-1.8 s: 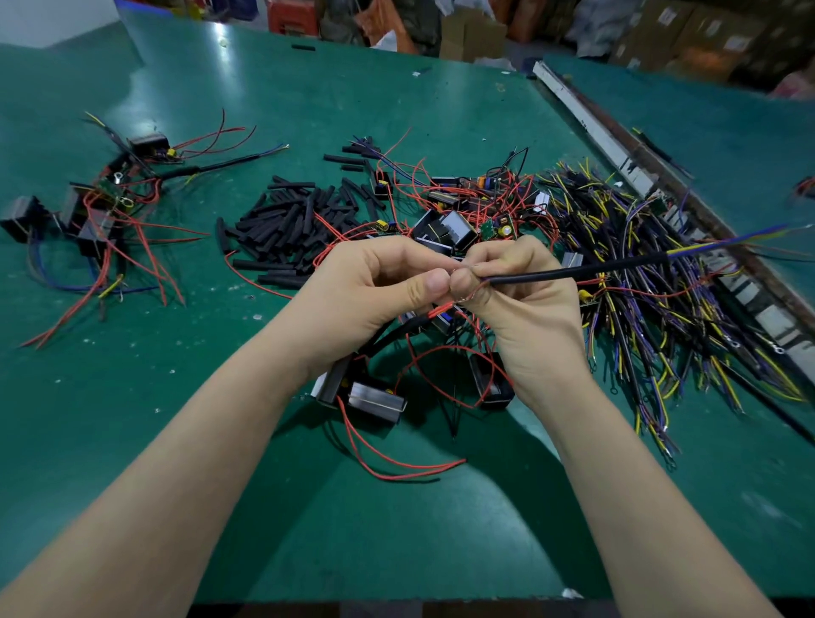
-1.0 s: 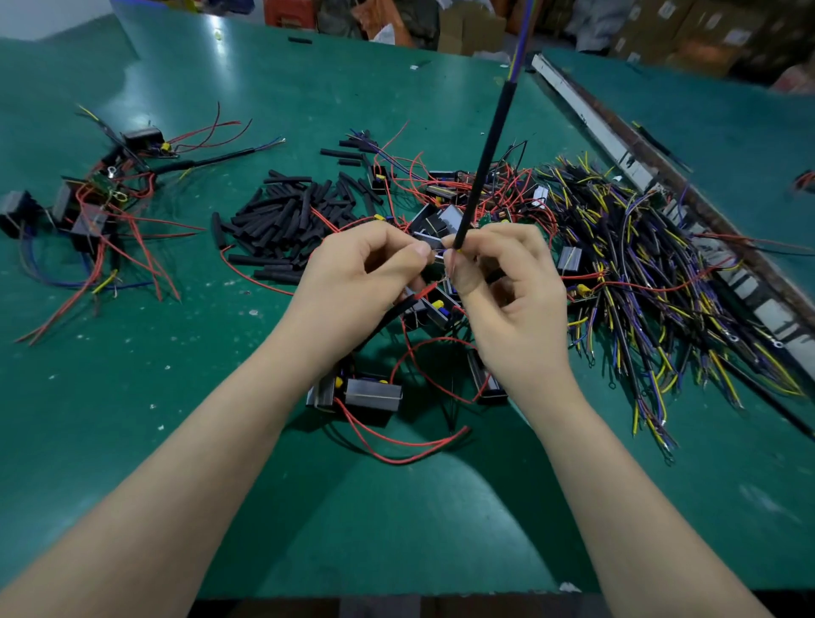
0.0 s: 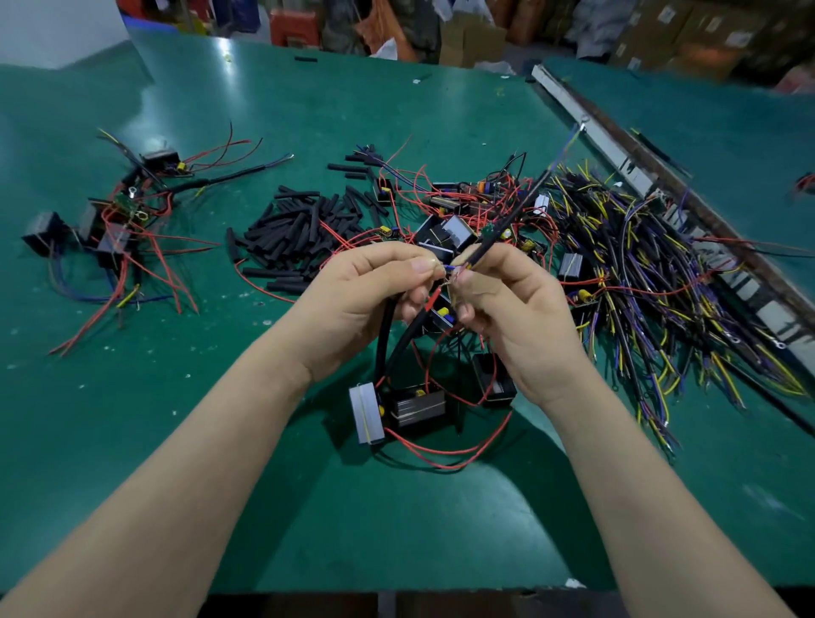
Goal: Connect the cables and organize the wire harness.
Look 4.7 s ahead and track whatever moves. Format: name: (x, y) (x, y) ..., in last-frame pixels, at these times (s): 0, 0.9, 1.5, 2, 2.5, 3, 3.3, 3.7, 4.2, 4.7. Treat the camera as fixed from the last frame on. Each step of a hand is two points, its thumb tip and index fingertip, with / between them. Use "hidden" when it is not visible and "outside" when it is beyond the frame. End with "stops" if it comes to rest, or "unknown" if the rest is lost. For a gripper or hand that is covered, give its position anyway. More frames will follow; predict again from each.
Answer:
black sleeved cable with yellow and purple wires: (516, 212) (536, 237) (557, 228) (543, 260) (554, 210) (537, 244) (536, 254) (565, 264) (566, 262) (573, 250)
pair of metal modules with red and black wires: (395, 409) (387, 393) (384, 402) (379, 409) (372, 409) (398, 408) (399, 417) (404, 414) (403, 400) (403, 380)
left hand: (440, 267)/(448, 280) (431, 254)/(439, 264) (419, 269)/(418, 286) (418, 274)/(406, 299) (427, 288)/(426, 299) (449, 289)/(457, 290) (445, 297)/(455, 298) (429, 283)/(438, 293) (422, 264)/(433, 270) (438, 282)/(442, 281)
right hand: (452, 278)/(455, 274) (441, 273)/(442, 270) (442, 282)/(439, 285) (442, 278)/(435, 271) (440, 286)/(441, 277) (475, 298)/(489, 281) (470, 296)/(481, 283) (441, 278)/(447, 270) (440, 271)/(442, 269) (485, 245)/(493, 239)

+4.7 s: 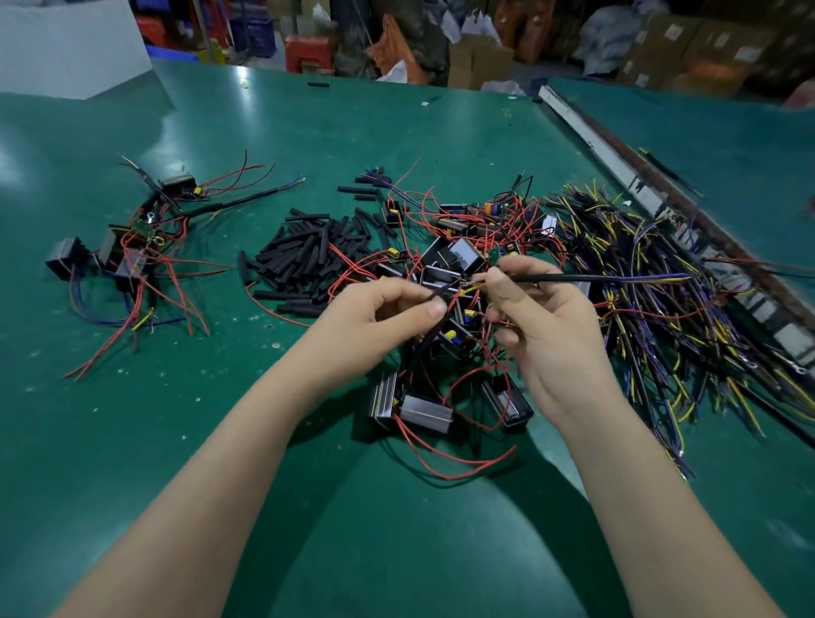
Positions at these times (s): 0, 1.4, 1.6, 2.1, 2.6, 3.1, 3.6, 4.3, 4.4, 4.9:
black sleeved cable with yellow and purple wires: (579, 278) (567, 254) (554, 262) (572, 261) (573, 252) (567, 249) (562, 369) (581, 283) (582, 276) (617, 296)
pair of metal modules with red and black wires: (409, 406) (392, 406) (389, 409) (400, 430) (399, 425) (395, 432) (387, 429) (377, 414) (378, 414) (386, 416)
left hand: (444, 308)/(448, 307) (451, 299)/(452, 303) (456, 310)/(457, 310) (432, 303)/(435, 312) (442, 294)/(448, 302) (440, 302)/(451, 314) (436, 308)/(440, 314) (444, 306)/(439, 310) (447, 306)/(442, 309) (447, 296)/(447, 327)
right hand: (491, 272)/(499, 266) (484, 277)/(487, 256) (471, 283)/(479, 258) (463, 301)/(476, 263) (464, 306)/(464, 285) (459, 316)/(464, 300) (448, 311)/(443, 300) (453, 311)/(451, 328) (462, 317)/(453, 323) (467, 293)/(462, 304)

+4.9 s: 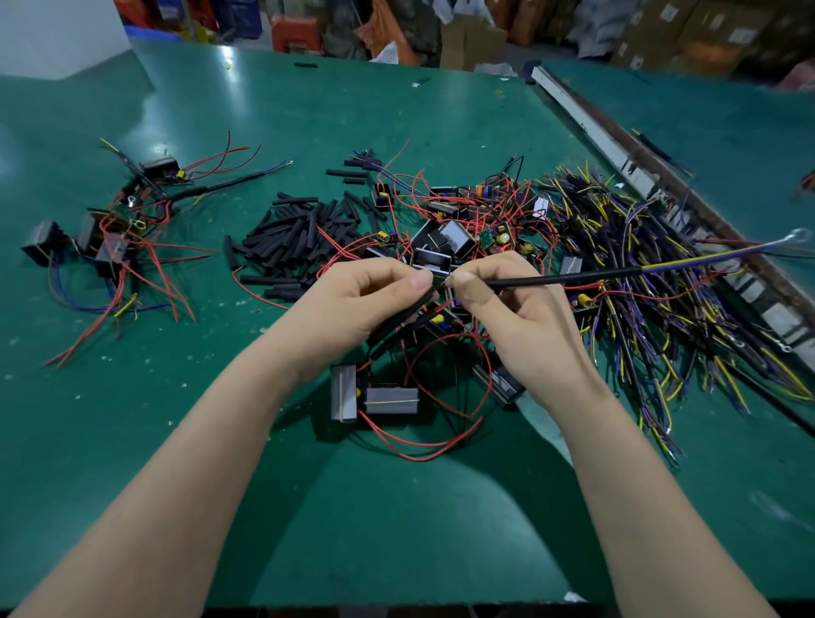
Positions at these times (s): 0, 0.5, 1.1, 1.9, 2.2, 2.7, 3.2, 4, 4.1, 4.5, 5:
black sleeved cable with yellow and purple wires: (605, 274) (581, 312) (597, 309) (495, 376) (487, 337) (587, 305) (571, 340) (482, 384) (486, 378) (535, 361) (548, 352)
pair of metal modules with red and black wires: (373, 398) (372, 404) (377, 402) (375, 395) (376, 392) (375, 393) (370, 387) (367, 381) (368, 379) (381, 382) (381, 381)
left hand: (434, 276)/(435, 307) (438, 284)/(444, 317) (421, 288)/(441, 317) (429, 285)/(422, 306) (433, 295)/(431, 304) (426, 287)/(427, 298) (421, 293)/(423, 306) (428, 291)/(431, 296) (427, 290)/(430, 293) (427, 292)/(430, 298) (423, 274)/(432, 274)
right hand: (455, 274)/(449, 284) (441, 293)/(437, 296) (446, 282)/(442, 285) (447, 295)/(444, 296) (449, 285)/(451, 295) (444, 268)/(439, 276) (448, 296)/(434, 295) (441, 301)/(445, 301) (440, 294)/(441, 296) (444, 278)/(437, 278) (440, 271)/(437, 266)

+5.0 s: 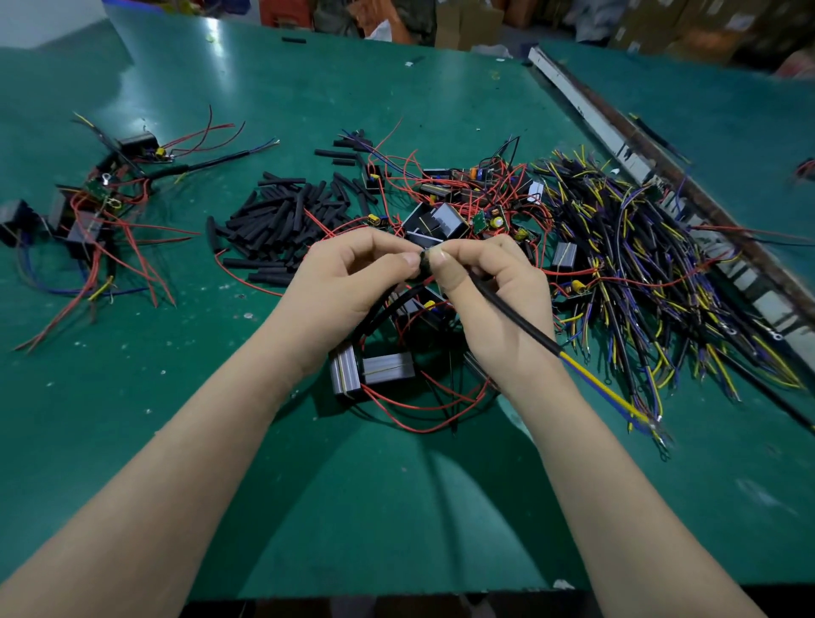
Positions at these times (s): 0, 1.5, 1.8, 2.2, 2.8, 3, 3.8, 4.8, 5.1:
black sleeved cable with yellow and purple wires: (541, 339) (509, 365) (560, 331) (585, 293) (603, 291) (585, 274) (594, 192) (563, 200) (562, 214)
pair of metal modules with red and black wires: (371, 368) (359, 379) (359, 382) (356, 380) (390, 365) (385, 362) (374, 373) (365, 378) (365, 379)
left hand: (415, 257)/(424, 257) (412, 267)/(414, 274) (412, 268)/(409, 270) (413, 256)/(418, 269) (413, 309)/(397, 317) (406, 290)/(403, 294) (417, 282)/(438, 274) (425, 263)/(429, 262) (424, 264)/(429, 264)
right hand: (432, 255)/(429, 249) (427, 275)/(425, 277) (424, 275)/(419, 283) (460, 233)/(442, 250) (476, 231)/(480, 241) (465, 239)/(460, 238) (465, 236)/(455, 220) (461, 232)/(454, 235) (484, 222)/(479, 230)

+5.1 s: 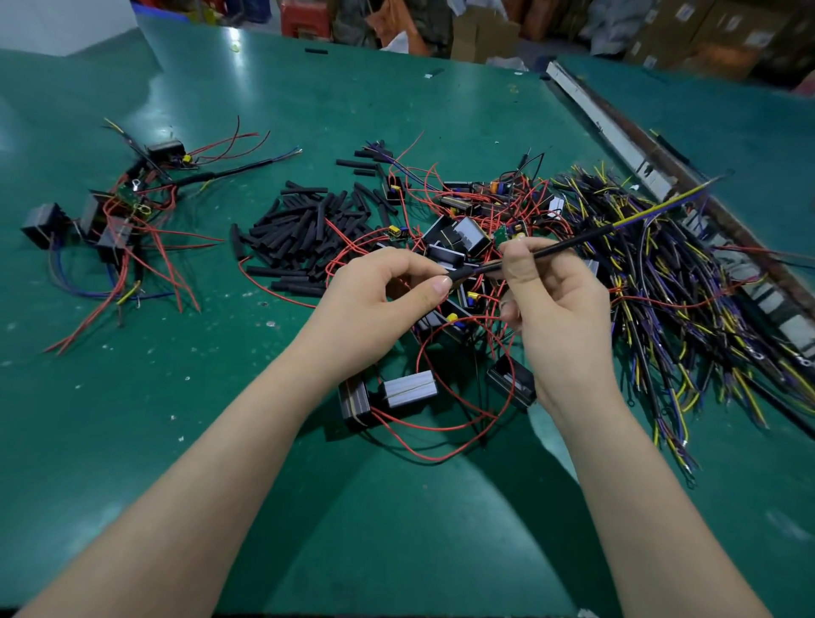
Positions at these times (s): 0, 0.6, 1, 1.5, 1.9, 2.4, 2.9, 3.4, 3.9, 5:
black sleeved cable with yellow and purple wires: (592, 234) (621, 222) (616, 210) (611, 219) (587, 227) (596, 225) (595, 230) (583, 242) (588, 238) (597, 242)
left hand: (450, 280)/(455, 280) (437, 334)/(421, 322) (442, 322)/(434, 317) (461, 309)/(449, 306) (457, 300)/(442, 304) (454, 288)/(446, 294) (464, 298)/(450, 301) (454, 286)/(450, 291) (471, 314)/(450, 301) (456, 295)/(455, 284)
right hand: (512, 240)/(507, 248) (536, 232)/(533, 253) (533, 231)/(524, 251) (528, 231)/(524, 252) (513, 234)/(511, 261) (515, 236)/(511, 256) (479, 261)/(489, 260) (474, 269)/(471, 272) (465, 282)/(470, 277) (475, 263)/(465, 265)

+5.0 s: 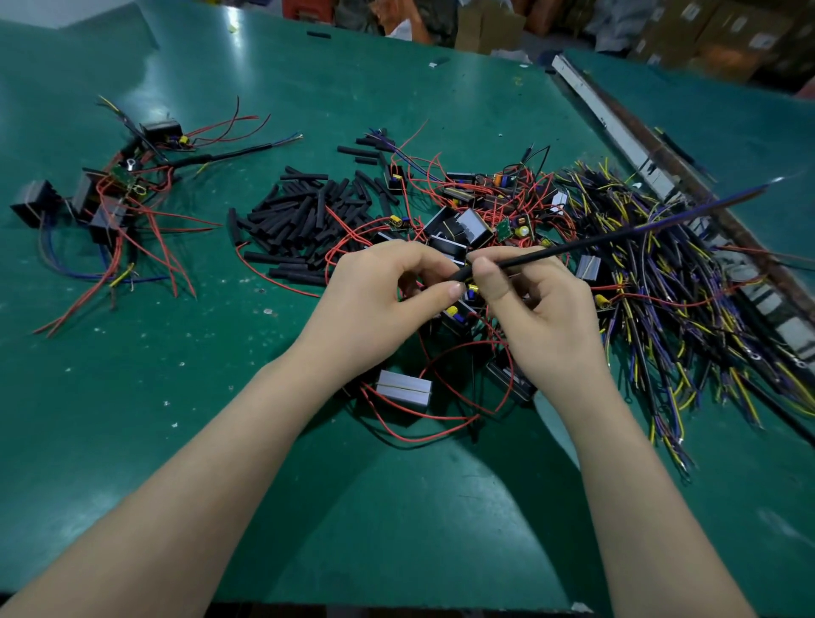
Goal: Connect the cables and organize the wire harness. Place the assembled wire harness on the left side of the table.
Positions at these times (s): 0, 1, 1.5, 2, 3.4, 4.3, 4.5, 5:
black sleeved cable with yellow and purple wires: (605, 237) (599, 240) (605, 230) (619, 241) (246, 153) (242, 129) (235, 132) (235, 132)
pair of metal modules with red and black wires: (393, 387) (399, 373) (402, 379) (414, 367) (143, 249) (110, 230) (114, 214) (114, 214)
left hand: (459, 287)/(459, 276) (426, 245)/(424, 264) (445, 307)/(438, 300) (452, 303)/(445, 254) (157, 176)/(163, 183) (186, 142)/(210, 134) (285, 175)/(306, 168) (441, 299)/(456, 294)
right hand: (480, 255)/(469, 257) (539, 235)/(548, 233) (533, 235)/(543, 232) (558, 227)/(568, 233) (466, 278)/(468, 256) (457, 283)/(461, 263) (468, 280)/(466, 267) (469, 288)/(459, 281)

